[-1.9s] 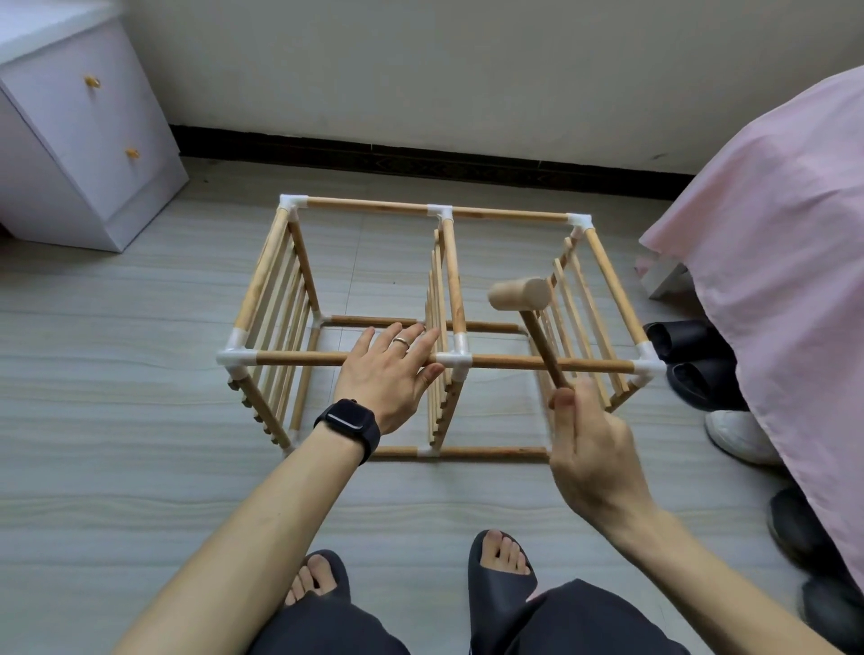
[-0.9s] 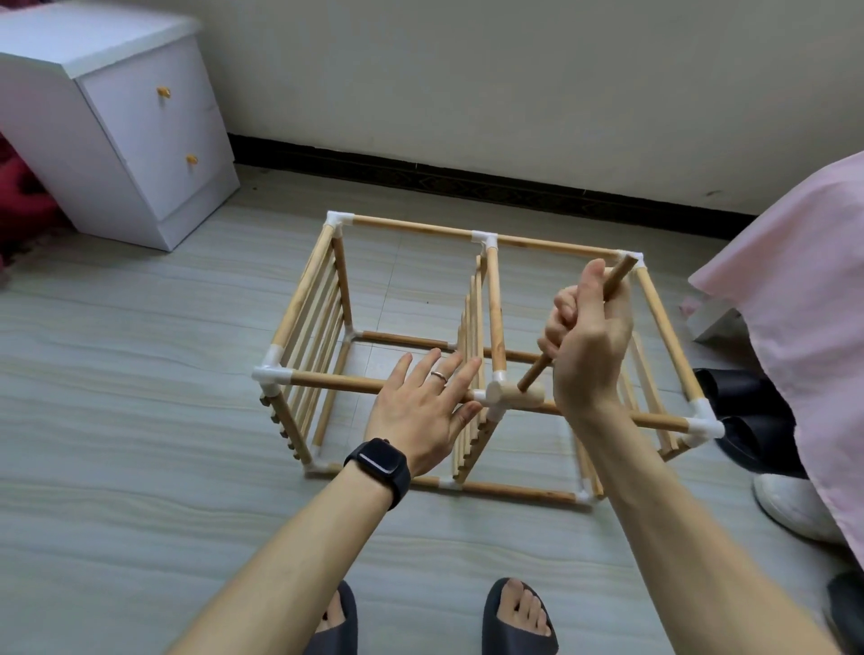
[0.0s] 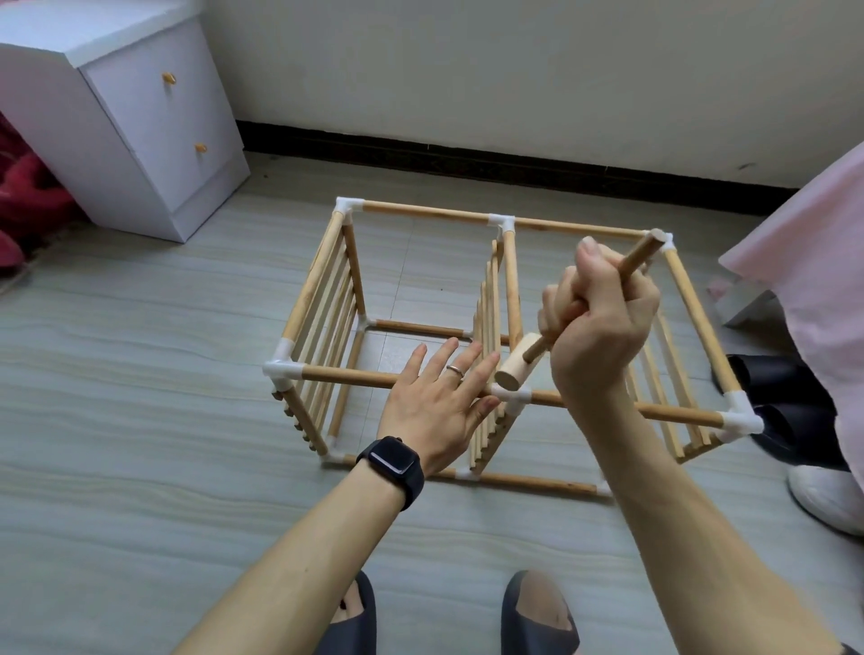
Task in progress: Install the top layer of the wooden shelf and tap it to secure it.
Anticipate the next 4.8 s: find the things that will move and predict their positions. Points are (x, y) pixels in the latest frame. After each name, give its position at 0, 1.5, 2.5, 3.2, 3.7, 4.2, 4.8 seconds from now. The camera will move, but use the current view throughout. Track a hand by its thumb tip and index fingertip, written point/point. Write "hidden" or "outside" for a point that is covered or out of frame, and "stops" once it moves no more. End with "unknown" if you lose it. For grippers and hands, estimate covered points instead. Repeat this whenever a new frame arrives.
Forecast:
wooden slatted shelf with white connectors: (494, 354) (409, 343) (409, 344) (402, 337) stops
small wooden mallet: (567, 317) (655, 449) (684, 413) (699, 354) (701, 339) (692, 324) (641, 369)
left hand: (491, 393)/(492, 348) (530, 393)/(532, 353) (535, 393)/(540, 352) (532, 394)/(536, 356) (535, 392)/(537, 352) (532, 392)/(531, 355) (538, 383)/(511, 396)
right hand: (565, 259)/(557, 305) (694, 491)/(669, 500) (713, 466)/(685, 487) (703, 397)/(708, 374) (721, 258)/(701, 281) (711, 240)/(705, 306) (656, 294)/(655, 353)

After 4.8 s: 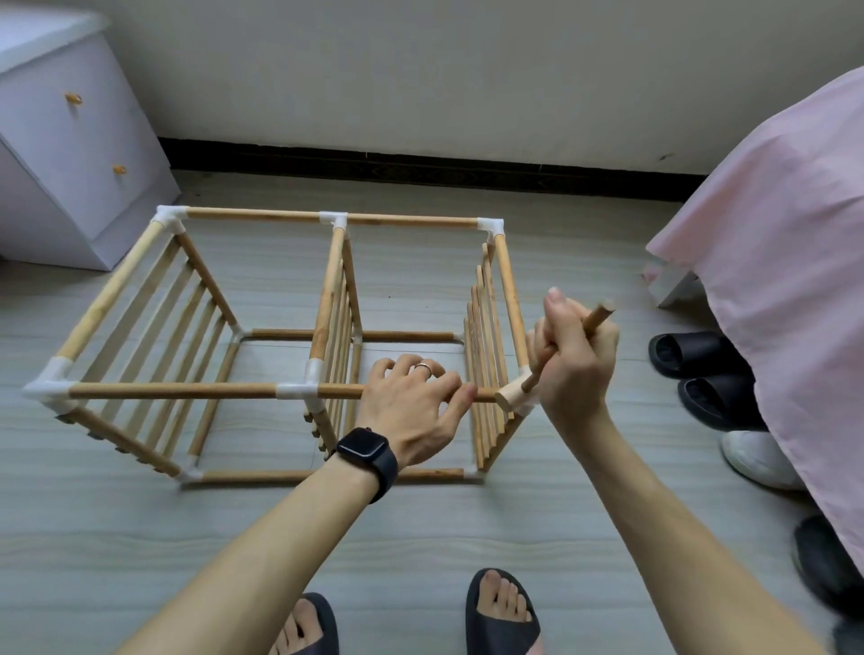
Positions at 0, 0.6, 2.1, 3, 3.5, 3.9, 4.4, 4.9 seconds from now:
wooden slatted shelf with white connectors: (331, 348) (349, 333) (308, 335) (312, 338) (312, 333) (315, 331) (314, 330) (311, 324)
small wooden mallet: (548, 365) (593, 390) (467, 439) (484, 424) (495, 411) (475, 445) (460, 445) (503, 360)
left hand: (468, 386)/(448, 400) (360, 406)/(373, 381) (324, 400)/(330, 411) (316, 392)/(318, 350) (313, 394)/(320, 359) (317, 392)/(323, 362) (318, 392)/(324, 366) (330, 391)/(338, 373)
right hand: (557, 291)/(557, 348) (498, 374)/(502, 357) (511, 477)/(493, 462) (548, 468)/(540, 489) (548, 460)/(543, 489) (536, 477)/(540, 505) (508, 475)/(513, 510) (505, 286)/(493, 305)

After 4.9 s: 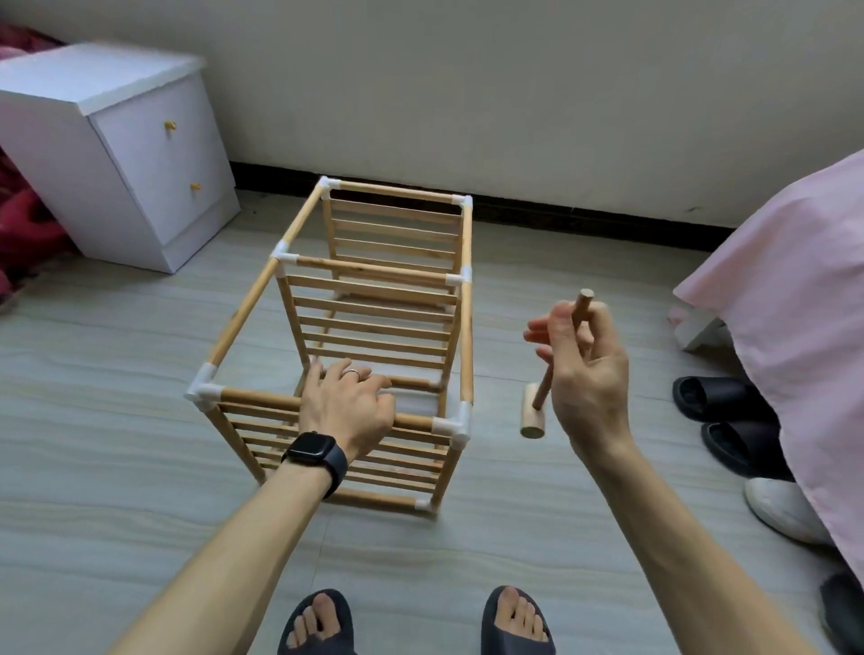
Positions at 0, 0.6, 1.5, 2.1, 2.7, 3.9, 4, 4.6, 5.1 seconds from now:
wooden slatted shelf with white connectors: (370, 331) (362, 327) (361, 329) (354, 337) (372, 357) (397, 373) stops
small wooden mallet: (552, 370) (486, 333) (474, 370) (511, 361) (504, 390) (492, 412) (488, 411) (456, 422) (487, 385)
left hand: (384, 391)/(387, 378) (383, 391)/(384, 380) (387, 387)/(388, 389) (240, 393)/(258, 367) (228, 400)/(205, 376) (378, 385)/(374, 366) stops
right hand: (558, 306)/(545, 322) (487, 268)/(476, 318) (473, 321)/(468, 359) (435, 345)/(435, 304) (410, 381)/(436, 353) (543, 416)/(500, 423) (514, 434)/(488, 432) (478, 447)/(472, 478) (504, 429)/(493, 467)

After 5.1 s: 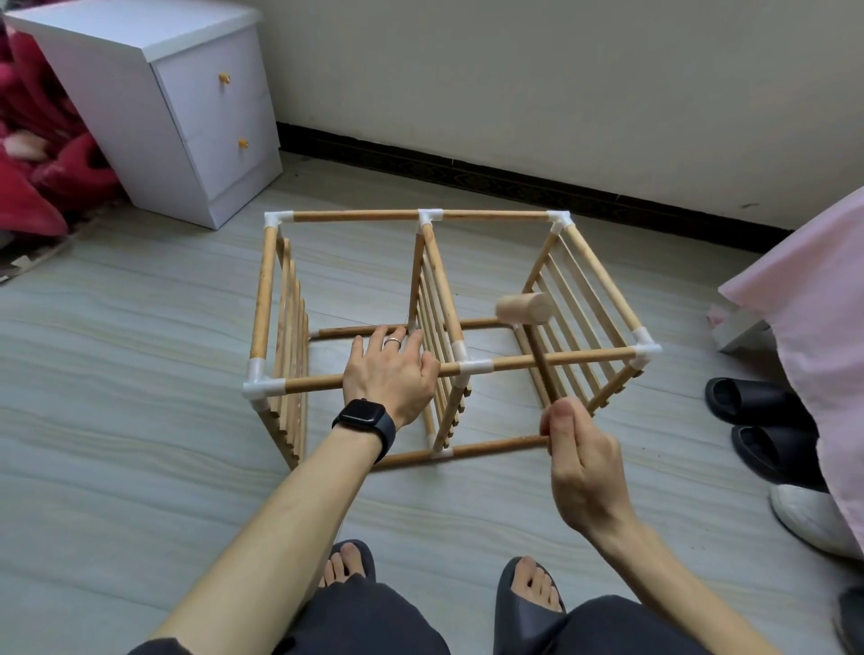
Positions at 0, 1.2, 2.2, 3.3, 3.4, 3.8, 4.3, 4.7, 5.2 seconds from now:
wooden slatted shelf with white connectors: (440, 338) (440, 335) (434, 327) (421, 329) (412, 331) (416, 338) stops
small wooden mallet: (540, 358) (516, 353) (492, 271) (571, 312) (608, 344) (639, 402) (669, 416) (722, 404) (690, 415)
left hand: (426, 348)/(416, 327) (424, 349)/(416, 351) (420, 347)/(414, 360) (383, 342)/(374, 312) (364, 340)/(353, 302) (514, 357)/(509, 323) (551, 365)/(536, 335) stops
right hand: (555, 402)/(539, 438) (544, 375)/(537, 361) (500, 193)/(500, 244) (650, 287)/(590, 299) (684, 321)/(622, 336) (644, 457)/(617, 445) (692, 466)/(682, 485) (716, 459)/(703, 473) (693, 466)/(683, 485)

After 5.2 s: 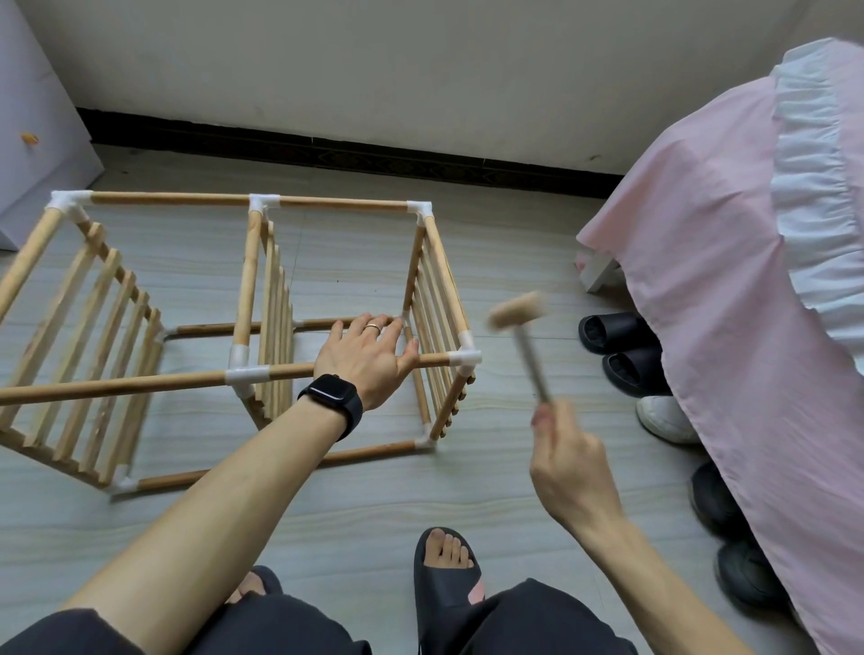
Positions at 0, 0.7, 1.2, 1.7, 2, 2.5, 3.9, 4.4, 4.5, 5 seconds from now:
wooden slatted shelf with white connectors: (262, 340) (260, 339) (262, 339) (263, 338) (264, 338) (263, 336) (263, 336) (266, 334) (264, 321) (372, 260)
small wooden mallet: (532, 362) (502, 387) (511, 367) (501, 366) (525, 301) (494, 301) (517, 307) (479, 441) (484, 430) (542, 166)
left hand: (413, 341)/(398, 317) (411, 342)/(394, 326) (411, 342)/(394, 329) (411, 343)/(395, 333) (411, 343)/(395, 332) (411, 341)/(395, 333) (420, 339)/(382, 366) (432, 341)/(381, 374) (434, 321)/(382, 355) (290, 134)/(313, 177)
right hand: (539, 408)/(534, 428) (520, 420)/(526, 442) (528, 403)/(532, 427) (521, 397)/(515, 418) (571, 270)/(550, 281) (505, 229)/(505, 284) (541, 245)/(540, 289) (446, 381)/(446, 380) (450, 365)/(449, 364) (401, 81)/(393, 68)

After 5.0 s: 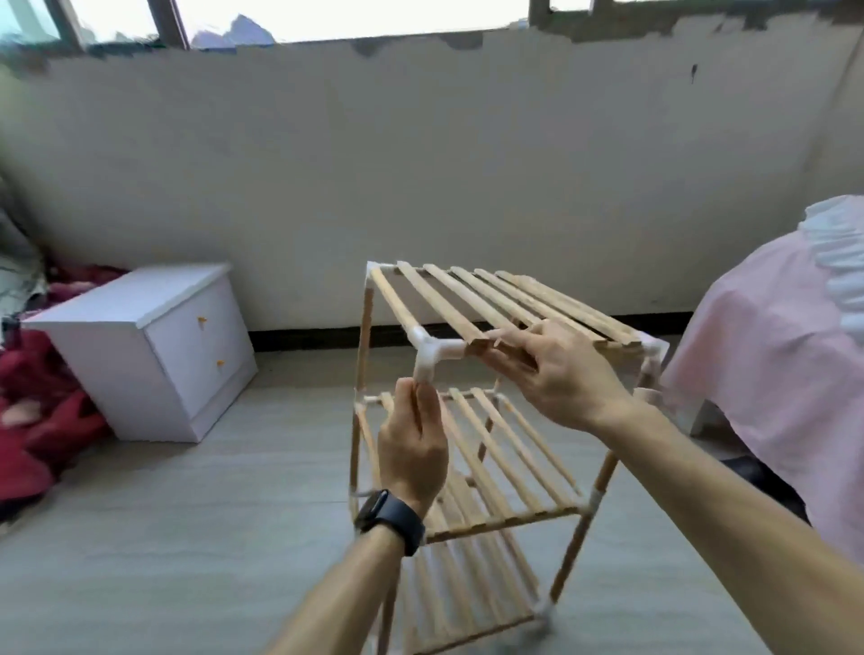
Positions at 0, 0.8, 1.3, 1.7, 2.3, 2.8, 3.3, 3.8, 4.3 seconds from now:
wooden slatted shelf with white connectors: (479, 459) (454, 480) (468, 506) (476, 513) (476, 510) (474, 509) (483, 531) (485, 546) (471, 555)
small wooden mallet: (594, 382) (532, 437) (525, 414) (549, 473) (536, 472) (560, 419) (612, 342) (529, 390) (516, 384)
left hand: (421, 384)/(434, 405) (372, 408)/(371, 360) (438, 436)/(433, 410) (436, 429)/(440, 398) (433, 429)/(441, 403) (430, 436)/(437, 404) (591, 468)/(547, 455) (362, 490)/(314, 433) (339, 490)/(339, 487)
right hand: (488, 348)/(479, 330) (622, 406)/(578, 420) (597, 457)/(576, 455) (610, 500)/(615, 537) (596, 495)/(601, 516) (626, 469)/(613, 489) (685, 386)/(670, 373) (535, 260)/(521, 316) (504, 257)/(518, 321)

